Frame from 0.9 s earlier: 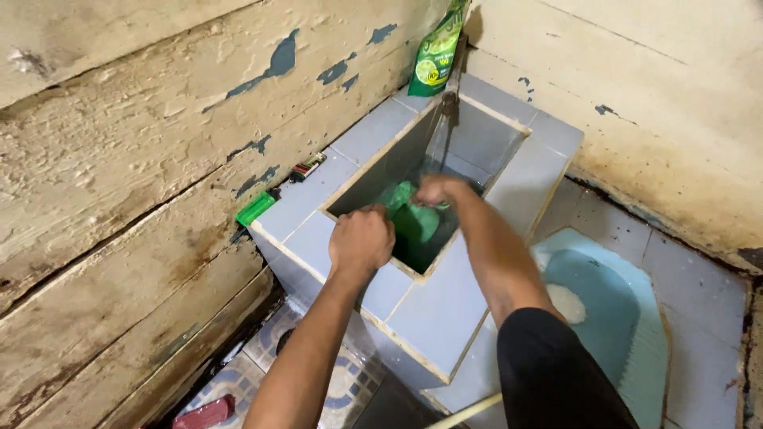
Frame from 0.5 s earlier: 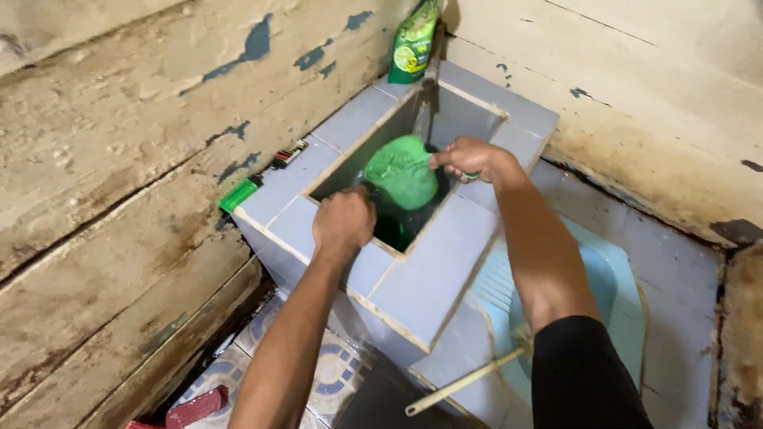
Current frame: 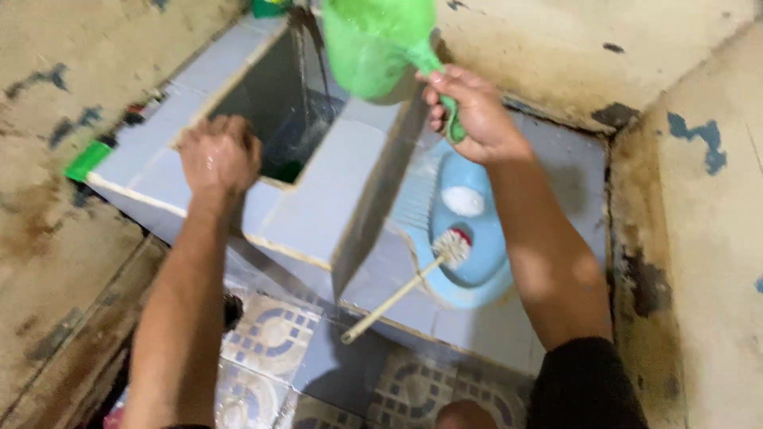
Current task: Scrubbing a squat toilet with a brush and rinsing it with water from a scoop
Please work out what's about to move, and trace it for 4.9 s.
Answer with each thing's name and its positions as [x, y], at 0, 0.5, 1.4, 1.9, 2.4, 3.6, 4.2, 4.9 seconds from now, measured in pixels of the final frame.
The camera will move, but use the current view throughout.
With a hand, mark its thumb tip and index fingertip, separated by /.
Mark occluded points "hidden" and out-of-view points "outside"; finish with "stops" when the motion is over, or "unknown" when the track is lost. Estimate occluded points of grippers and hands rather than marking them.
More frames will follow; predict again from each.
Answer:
green plastic water scoop: [379, 42] [503, 184] [467, 156] [441, 113] [447, 104] [451, 68] [284, 119] [289, 139]
left hand: [252, 136]/[244, 138] [422, 272]/[418, 260] [368, 242]/[369, 208] [379, 172]/[370, 136] [365, 202]/[344, 157] [325, 267]/[313, 225] [250, 159]/[248, 163] [239, 148]/[242, 159]
right hand: [434, 78]/[423, 80] [516, 221]/[524, 208] [492, 206]/[488, 192] [462, 165]/[464, 146] [455, 160]/[464, 134] [468, 113]/[478, 88] [298, 142]/[308, 135] [297, 140]/[318, 142]

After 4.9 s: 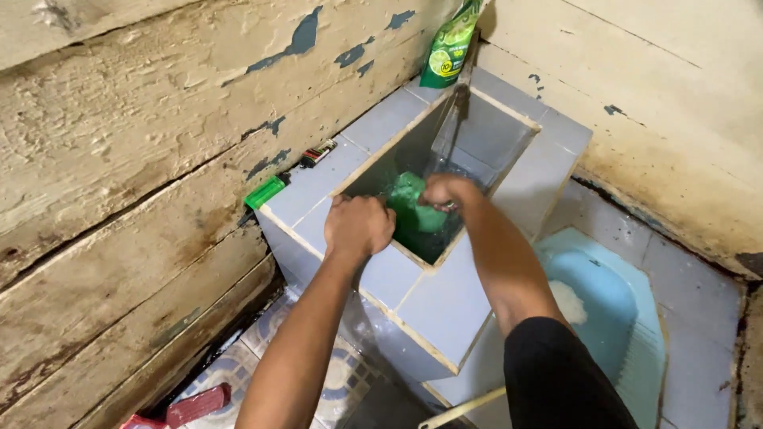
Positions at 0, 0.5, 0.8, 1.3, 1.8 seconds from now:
green plastic water scoop: [414, 204] [459, 168] [556, 123] [630, 134] [647, 165]
left hand: [388, 217]/[380, 222] [390, 216]/[376, 218] [386, 216]/[374, 218] [386, 216]/[373, 216] [384, 205]/[376, 203]
right hand: [420, 206]/[440, 215] [508, 177]/[508, 187] [586, 155]/[587, 160] [620, 166]/[621, 164] [630, 202]/[638, 198]

